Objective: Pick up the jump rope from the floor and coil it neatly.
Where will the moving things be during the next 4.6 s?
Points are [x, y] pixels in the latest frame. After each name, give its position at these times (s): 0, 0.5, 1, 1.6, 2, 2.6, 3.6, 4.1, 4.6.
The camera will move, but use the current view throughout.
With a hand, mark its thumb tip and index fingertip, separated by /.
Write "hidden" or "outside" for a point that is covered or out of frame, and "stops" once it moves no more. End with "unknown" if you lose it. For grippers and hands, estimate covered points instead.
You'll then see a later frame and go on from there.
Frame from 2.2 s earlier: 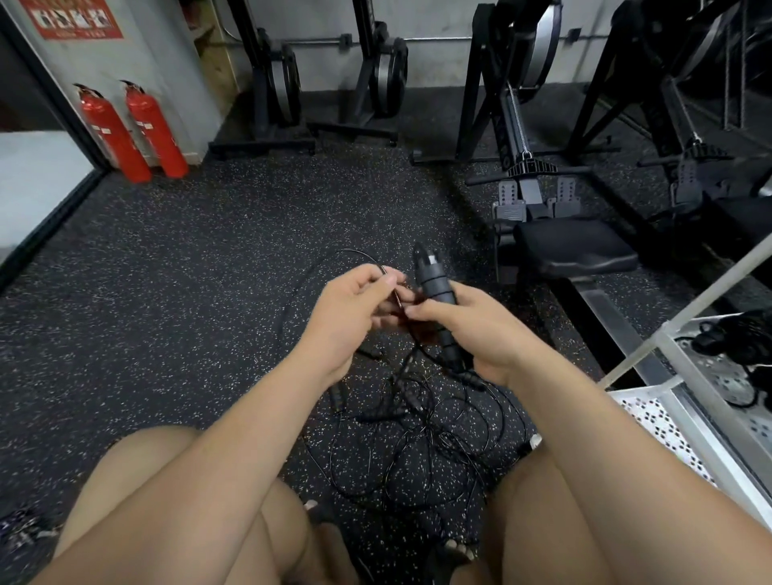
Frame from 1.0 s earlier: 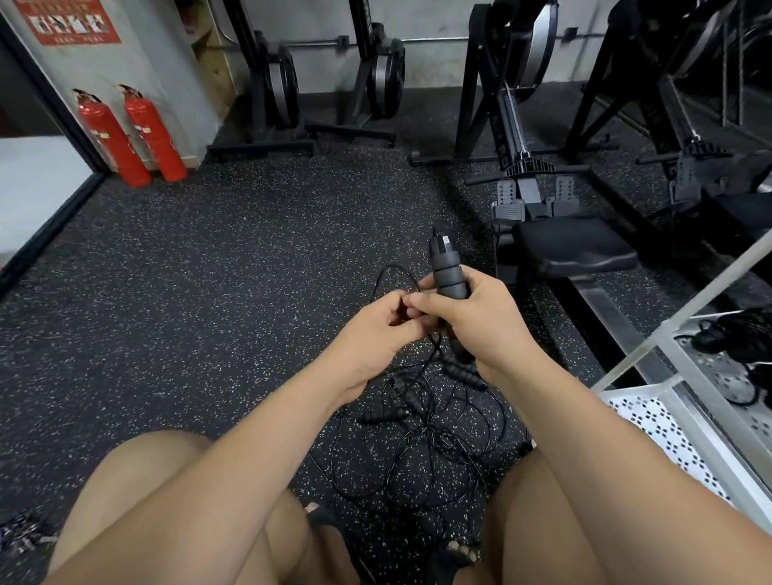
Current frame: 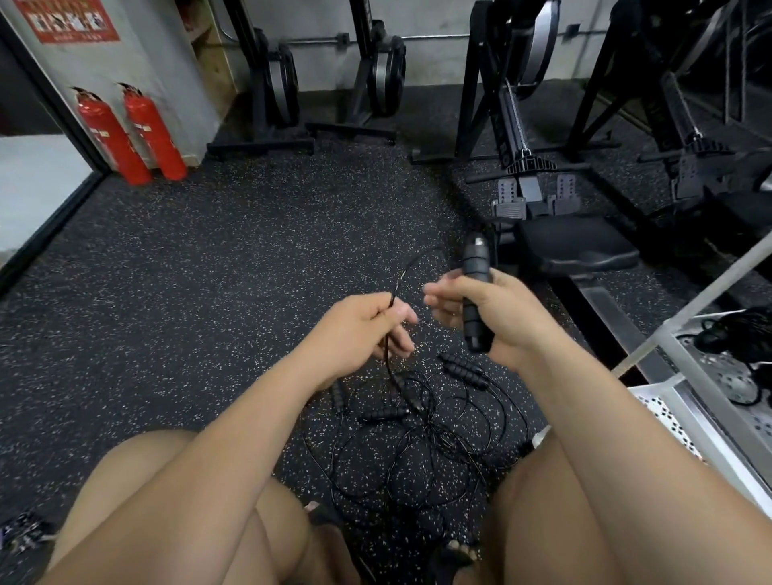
black jump rope with foam handles: [474, 296] [413, 323] [404, 328] [496, 267] [499, 280] [424, 309] [507, 267] [429, 306] [439, 291]
left hand: [403, 307]/[416, 321] [361, 253]/[378, 270] [367, 263]/[382, 281] [436, 388]/[432, 390] [419, 358]/[422, 369] [375, 270]/[389, 284] [428, 332]/[436, 340] [387, 255]/[399, 265] [382, 279]/[404, 302]
right hand: [438, 290]/[443, 283] [384, 326]/[377, 314] [365, 345]/[372, 327] [459, 251]/[469, 239] [463, 264]/[466, 260] [399, 333]/[406, 318] [471, 245]/[486, 235] [397, 322]/[396, 296] [399, 303]/[411, 286]

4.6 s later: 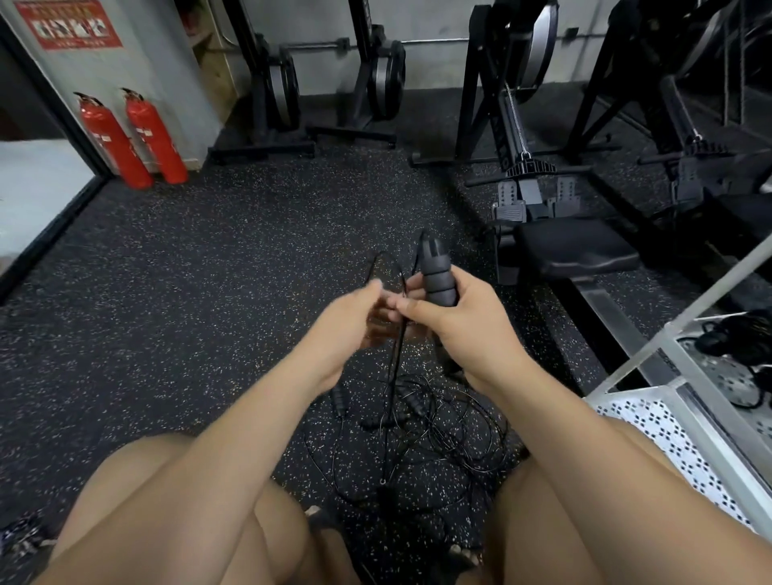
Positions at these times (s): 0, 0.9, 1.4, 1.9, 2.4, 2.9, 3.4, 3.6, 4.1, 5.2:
black jump rope with foam handles: [439, 294] [492, 283] [416, 310] [463, 284] [489, 283] [476, 286] [487, 296] [484, 304] [426, 334] [402, 321]
left hand: [383, 283]/[405, 305] [413, 325]/[427, 326] [371, 264]/[376, 271] [396, 396]/[426, 368] [442, 465]/[459, 434] [435, 355]/[376, 332] [449, 387]/[432, 378] [438, 353]/[428, 366] [414, 329]/[413, 321] [385, 301]/[390, 290]
right hand: [400, 306]/[411, 290] [452, 272]/[462, 263] [386, 332]/[385, 307] [425, 287]/[432, 267] [453, 264]/[465, 247] [444, 267]/[454, 250] [463, 262]/[474, 248] [464, 261]/[470, 258] [441, 284]/[424, 292] [391, 307]/[392, 276]

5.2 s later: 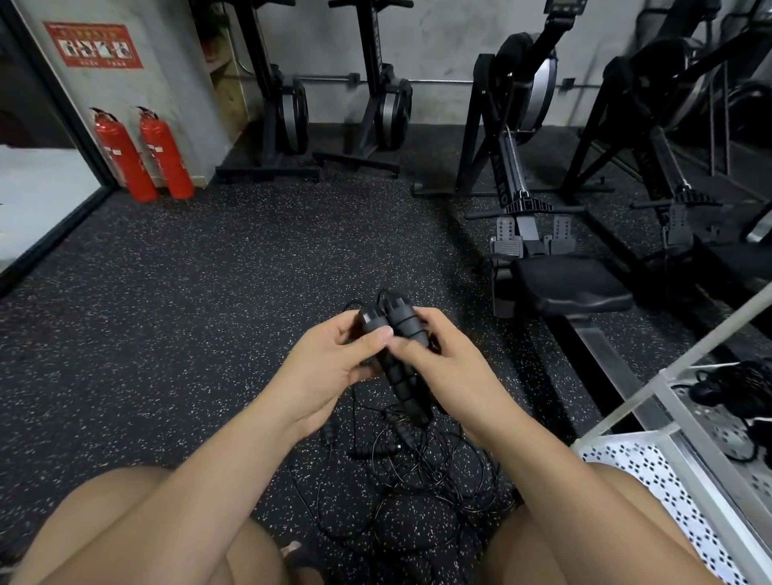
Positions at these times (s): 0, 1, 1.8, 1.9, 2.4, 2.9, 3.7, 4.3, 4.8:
black jump rope with foam handles: [401, 356] [456, 490] hidden hidden outside outside outside hidden outside
left hand: [385, 335]/[390, 324] [343, 327]/[327, 421] outside unknown
right hand: [391, 342]/[394, 311] outside/[431, 490] unknown

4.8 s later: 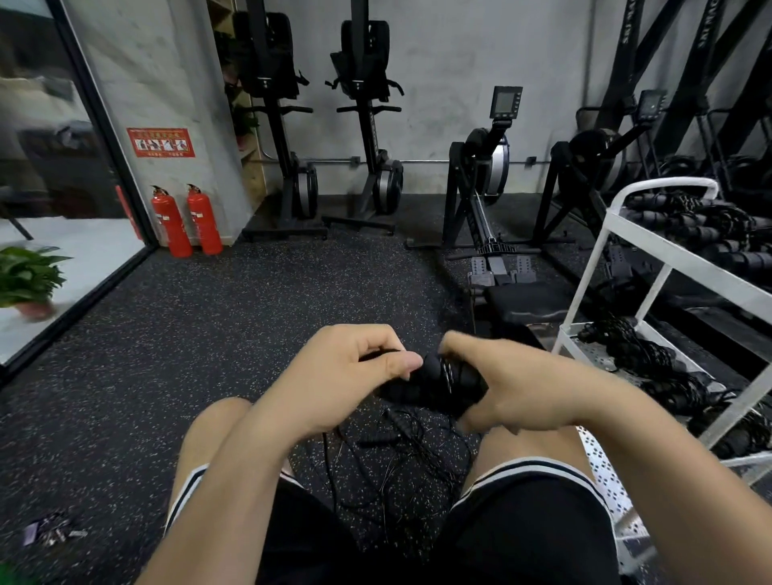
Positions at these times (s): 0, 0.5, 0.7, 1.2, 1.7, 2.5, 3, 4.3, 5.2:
black jump rope with foam handles: [432, 381] [422, 325] [438, 283] [443, 353] [420, 364] [441, 329] [422, 440] [412, 420] [433, 274]
left hand: [418, 359]/[406, 376] [399, 344]/[402, 371] [410, 327]/[427, 350] [427, 354]/[423, 374] [397, 348]/[392, 356] [422, 349]/[416, 374] [429, 365]/[413, 377] [425, 375]/[394, 373] [436, 353]/[439, 386]
right hand: [470, 428]/[451, 374] [448, 393]/[446, 338] [439, 344]/[452, 304] [460, 400]/[456, 350] [461, 432]/[454, 367] [448, 377]/[458, 325] [479, 483]/[450, 402] [454, 435]/[443, 394] [447, 296]/[470, 273]

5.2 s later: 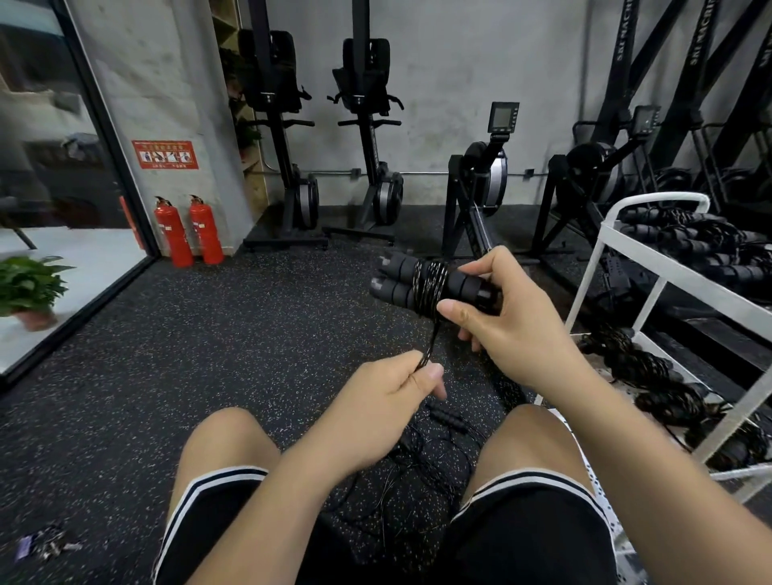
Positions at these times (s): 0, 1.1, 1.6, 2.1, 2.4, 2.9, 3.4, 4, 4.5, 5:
black jump rope with foam handles: [432, 287] [388, 420] [411, 283] [410, 326] [425, 338] [416, 361] [432, 404] [423, 393] [417, 403] [416, 360]
left hand: [434, 364]/[438, 396] [376, 344]/[379, 365] [423, 341]/[448, 356] [421, 364]/[417, 368] [429, 375]/[408, 376] [400, 349]/[397, 326] [395, 356]/[405, 356] [400, 361]/[397, 341] [401, 368]/[397, 358] [445, 374]/[428, 317]
right hand: [446, 308]/[467, 286] [439, 402]/[419, 368] [450, 311]/[464, 284] [421, 351]/[436, 322] [419, 365]/[419, 327] [421, 370]/[427, 337] [440, 393]/[429, 385] [428, 388]/[424, 368] [435, 367]/[428, 344] [438, 331]/[440, 310]

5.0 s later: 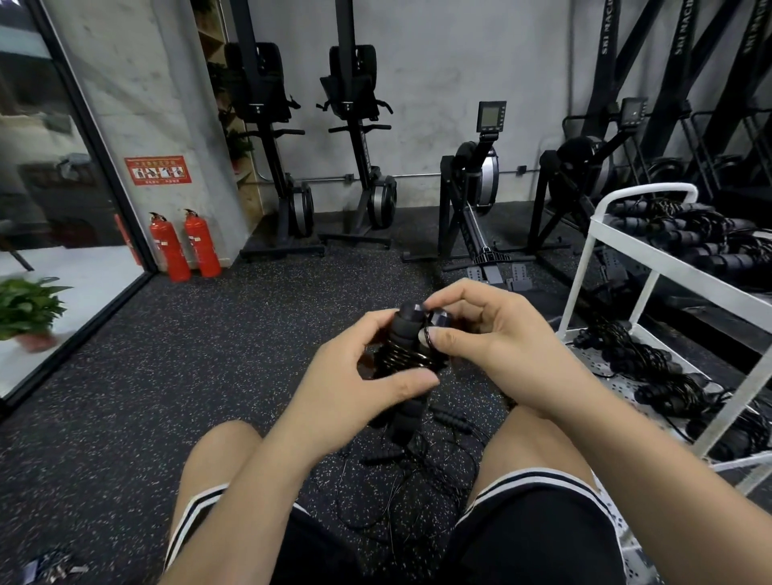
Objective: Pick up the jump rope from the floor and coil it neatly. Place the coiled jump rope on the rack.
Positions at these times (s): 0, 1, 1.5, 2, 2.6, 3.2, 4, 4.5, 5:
black jump rope with foam handles: [407, 365] [411, 349] [409, 347] [409, 352] [421, 343] [479, 346] [553, 404] [571, 410] [574, 413]
left hand: [435, 378]/[416, 322] [446, 443]/[398, 306] [451, 431]/[400, 305] [459, 431]/[396, 315] [420, 398]/[424, 307] [475, 327]/[452, 311] [527, 371]/[528, 375] [456, 377]/[459, 380] [441, 391]/[445, 394]
right hand: [427, 336]/[428, 314] [455, 299]/[429, 283] [442, 301]/[443, 301] [438, 312]/[439, 311] [448, 294]/[441, 313] [498, 359]/[512, 359] [547, 418]/[550, 415] [559, 415]/[566, 421] [561, 423]/[584, 434]

